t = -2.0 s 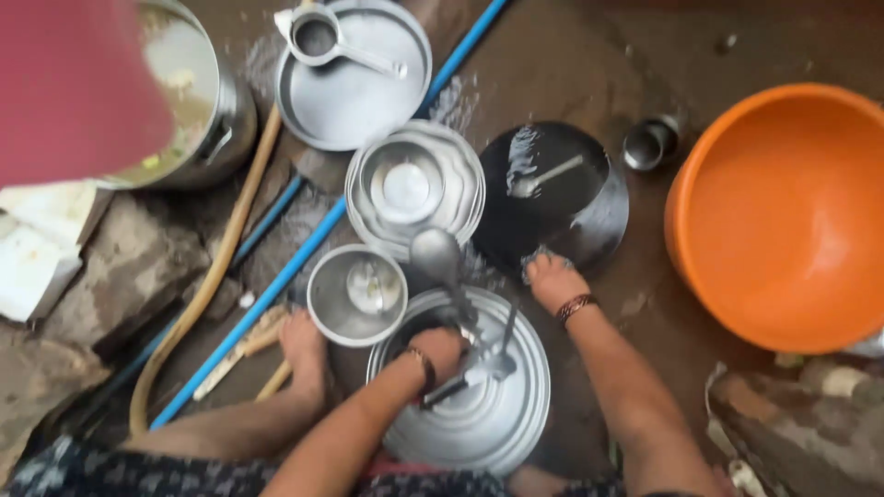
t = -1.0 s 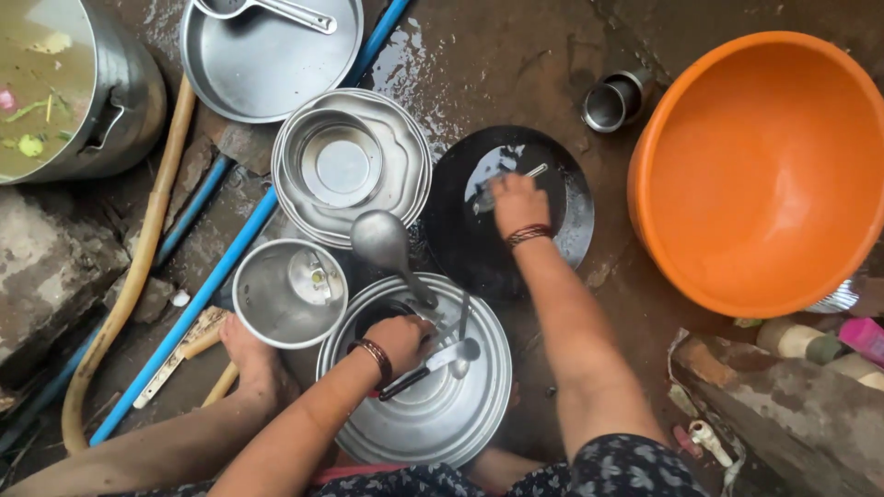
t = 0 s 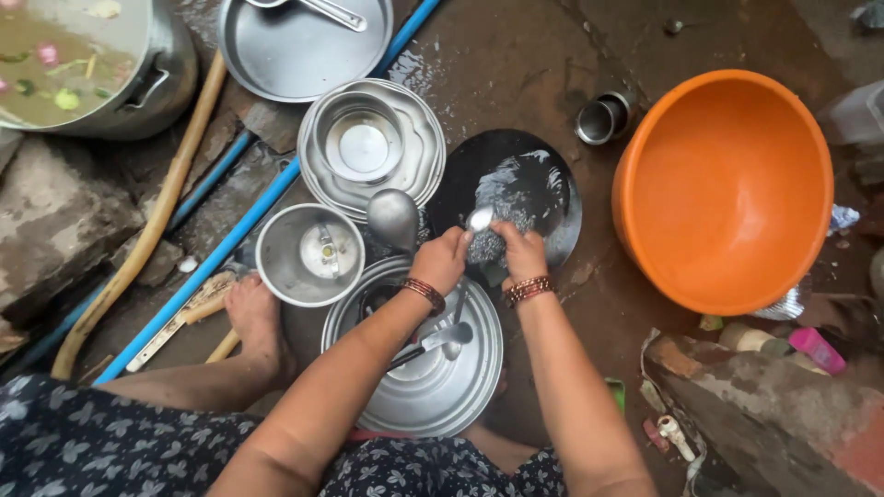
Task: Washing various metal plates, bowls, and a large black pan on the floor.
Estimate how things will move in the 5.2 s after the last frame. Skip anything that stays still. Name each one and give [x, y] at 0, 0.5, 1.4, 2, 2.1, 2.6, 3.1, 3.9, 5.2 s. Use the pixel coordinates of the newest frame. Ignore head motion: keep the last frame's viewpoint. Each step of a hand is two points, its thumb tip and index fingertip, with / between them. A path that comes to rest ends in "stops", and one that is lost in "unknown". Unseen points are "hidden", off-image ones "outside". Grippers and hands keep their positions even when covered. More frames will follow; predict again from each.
steel wool scrubber: [489, 243] [501, 261] [613, 114] [571, 161] [540, 195] hidden hidden hidden hidden
small steel spoon: [474, 225] [475, 266] hidden hidden hidden hidden hidden hidden hidden
steel tumbler: [598, 121] [598, 121] [600, 129] [543, 165] [513, 205] [471, 251] [428, 332] [434, 309] [420, 328]
small steel bowl: [613, 108] [613, 108] [563, 152] [537, 174] [510, 212] [519, 225] stops
left hand: [469, 236]/[463, 244] [442, 282]/[440, 293] [410, 351]/[401, 346] [481, 266]/[484, 250] [484, 240]/[497, 217] [458, 212]/[458, 226] [440, 228]/[427, 254] [427, 236]/[426, 248] [429, 278]/[433, 278]
right hand: [495, 223]/[491, 226] [489, 250]/[487, 249] [601, 135]/[634, 100] [560, 178]/[576, 165] [531, 211]/[546, 197] [494, 259]/[496, 240] [465, 277]/[438, 272] [463, 276]/[457, 286] [397, 358]/[401, 335]

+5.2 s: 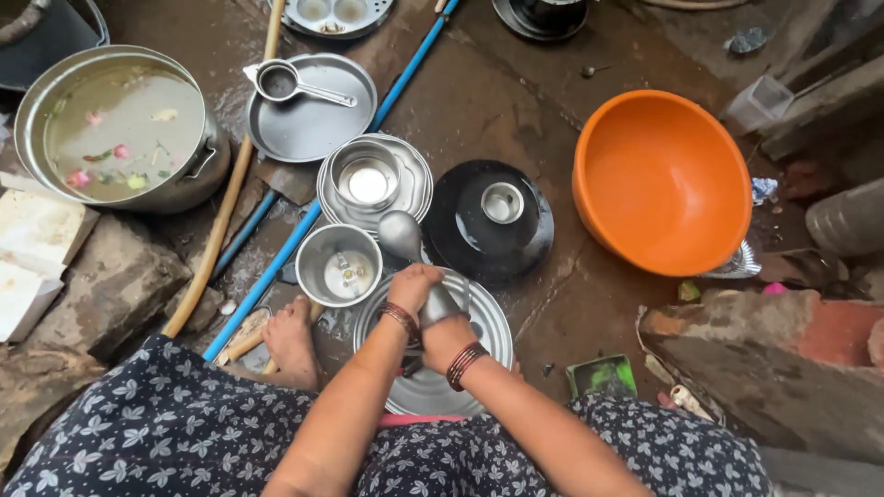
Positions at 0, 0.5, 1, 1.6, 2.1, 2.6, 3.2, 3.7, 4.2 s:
steel tumbler: [438, 304] [423, 290] [436, 331] [451, 353] stops
small steel bowl: [501, 203] [501, 203] [511, 181] [493, 202] [441, 267] [427, 314] [417, 308] hidden hidden
left hand: [437, 273]/[440, 273] [410, 272]/[411, 280] [438, 306]/[426, 307] [446, 278]/[442, 275] [436, 244]/[449, 259] [440, 277]/[446, 281] [421, 268]/[431, 274] [424, 252]/[439, 270] [402, 237]/[445, 265]
right hand: [423, 346]/[423, 328] [434, 325]/[437, 305] [500, 229]/[513, 212] [517, 217]/[516, 215] [418, 277]/[436, 275] [415, 331]/[427, 314] [419, 323]/[415, 303] [437, 311]/[437, 284] [422, 311]/[432, 271]

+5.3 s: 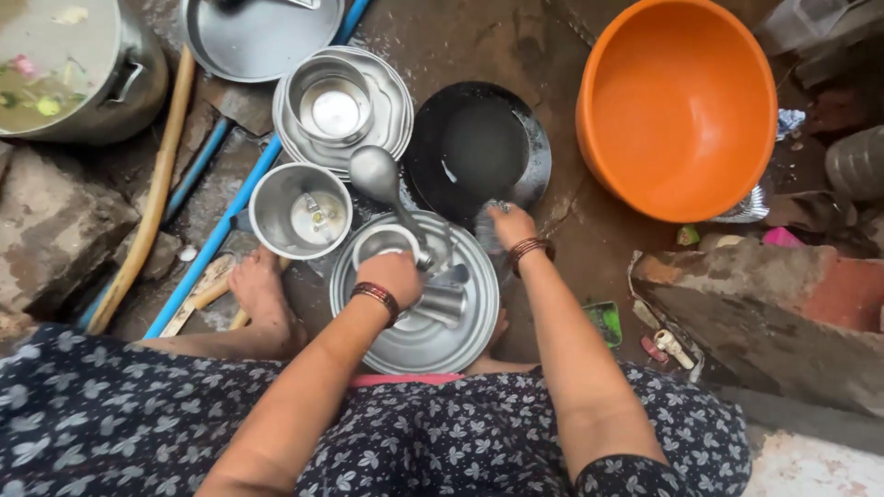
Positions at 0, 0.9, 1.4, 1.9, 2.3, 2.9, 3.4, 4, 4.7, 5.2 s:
large black pan: [477, 155] [467, 151] [450, 210] [421, 218] [429, 228] [450, 240] [481, 279] [468, 259] [413, 218] [417, 213]
steel wool scrubber: [489, 224] [468, 200] [444, 249] [469, 253] [460, 248] [396, 260] [402, 224] [509, 145] [452, 235] [435, 206]
small steel bowl: [384, 248] [361, 272] [361, 272] hidden hidden hidden hidden hidden hidden hidden
left hand: [419, 270]/[409, 272] [438, 249]/[422, 248] [420, 208]/[418, 203] [394, 279]/[393, 236] [395, 301]/[389, 255] [403, 310]/[404, 265] [409, 319]/[420, 287] [410, 311]/[420, 267] [383, 281]/[370, 232] [380, 296]/[375, 244]
right hand: [487, 209]/[492, 214] [478, 214]/[470, 200] [454, 268]/[447, 249] [470, 288]/[463, 264] [462, 279]/[446, 247] [424, 284]/[411, 245] [414, 250]/[408, 207] [475, 169]/[498, 133] [446, 266]/[439, 232] [426, 243]/[421, 207]

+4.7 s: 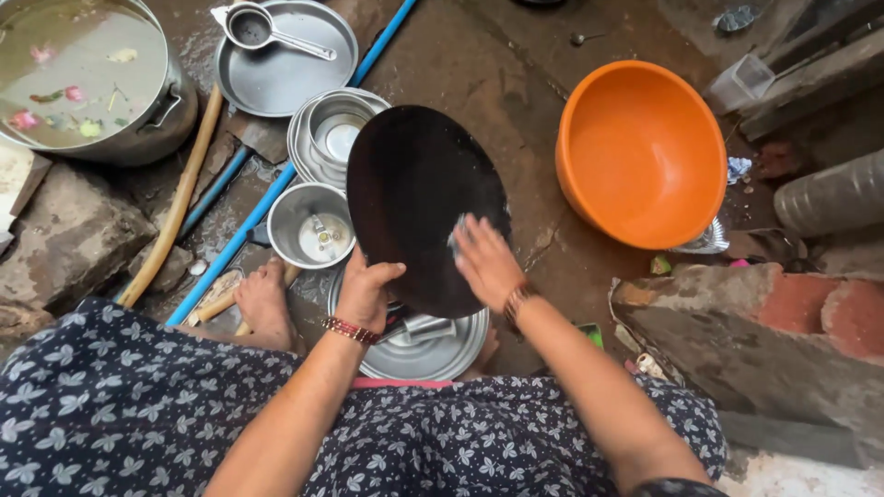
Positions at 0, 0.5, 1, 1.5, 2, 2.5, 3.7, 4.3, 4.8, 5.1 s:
large black pan: [428, 210] [431, 207] [435, 211] [432, 213] [425, 203] [426, 211] [477, 246] [453, 234] [475, 234] [456, 218]
steel wool scrubber: [457, 237] [444, 209] [403, 225] [390, 252] [449, 221] [462, 216] [470, 154] [503, 233] [398, 214] [465, 286]
left hand: [398, 266]/[387, 224] [393, 282]/[390, 235] [390, 283]/[389, 237] [385, 282]/[384, 238] [387, 280]/[383, 234] [391, 283]/[386, 234] [411, 307]/[418, 265] [411, 297]/[414, 253] [397, 250]/[411, 241] [394, 238]/[400, 232]
right hand: [450, 265]/[445, 234] [433, 242]/[431, 209] [415, 257]/[410, 221] [414, 269]/[404, 232] [447, 253]/[442, 221] [444, 244]/[443, 212] [439, 194]/[446, 154] [483, 249]/[500, 215] [398, 255]/[396, 207] [475, 315]/[458, 276]

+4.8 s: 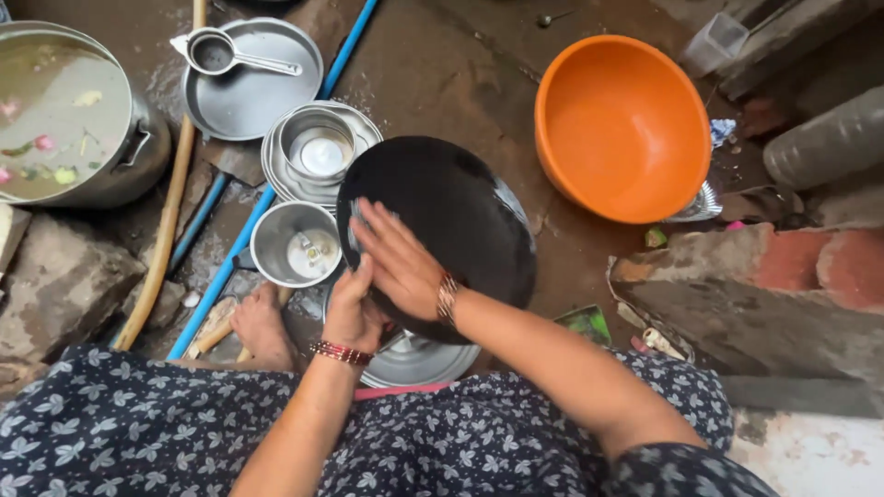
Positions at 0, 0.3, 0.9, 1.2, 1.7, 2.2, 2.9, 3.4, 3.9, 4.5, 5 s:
large black pan: [437, 237] [421, 224] [472, 199] [473, 164] [474, 88] stops
steel wool scrubber: [362, 228] [443, 288] [487, 269] [485, 239] [477, 220] [499, 184] [470, 209] [465, 230] [466, 220] [470, 187] [468, 187]
left hand: [367, 264]/[382, 252] [363, 252]/[371, 245] [423, 237]/[415, 215] [428, 207]/[420, 194] [435, 212]/[422, 177] [443, 211]/[441, 181] [445, 202]/[436, 177] [438, 214]/[431, 189] [436, 214]/[433, 189] [437, 210]/[436, 184] [439, 214]/[442, 188]
right hand: [369, 269]/[359, 222] [458, 315]/[434, 279] [497, 291]/[478, 259] [496, 253]/[482, 233] [472, 234]/[468, 216] [483, 208]/[485, 186] [465, 226]/[465, 204] [459, 244]/[459, 223] [461, 233]/[458, 214] [461, 205]/[462, 186] [458, 205]/[460, 186]

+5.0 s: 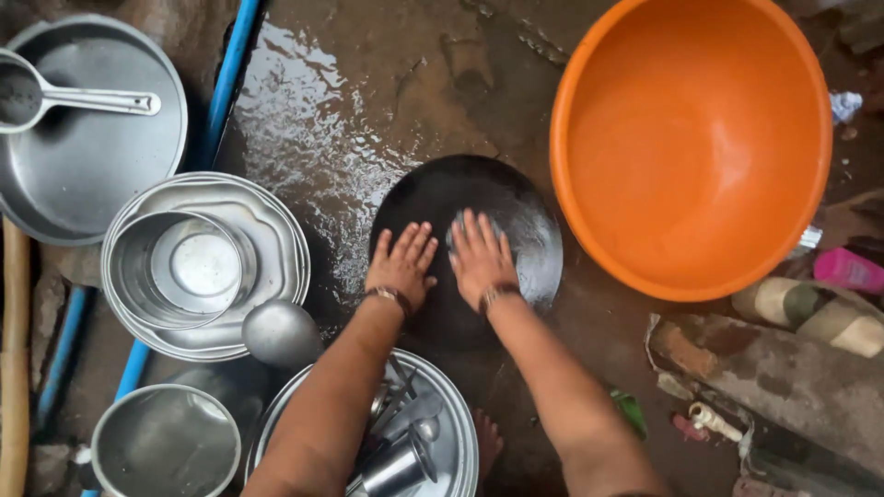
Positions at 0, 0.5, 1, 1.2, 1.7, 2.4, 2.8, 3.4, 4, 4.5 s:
steel wool scrubber: [467, 232] [482, 234] [481, 244] [473, 297] [474, 285] [487, 237] [477, 296] [498, 252] [544, 216] [511, 190]
left hand: [430, 277]/[430, 232] [438, 299]/[434, 257] [439, 302]/[440, 264] [437, 300]/[432, 259] [436, 287]/[431, 244] [437, 295]/[431, 252] [433, 295]/[423, 250] [446, 299]/[435, 250] [425, 264]/[401, 212] [428, 267]/[393, 217]
right hand: [456, 264]/[456, 228] [467, 267]/[471, 233] [469, 275]/[469, 241] [469, 323]/[459, 289] [473, 312]/[463, 277] [470, 272]/[470, 234] [472, 327]/[461, 291] [480, 286]/[477, 248] [509, 241]/[532, 202] [476, 204]/[503, 171]

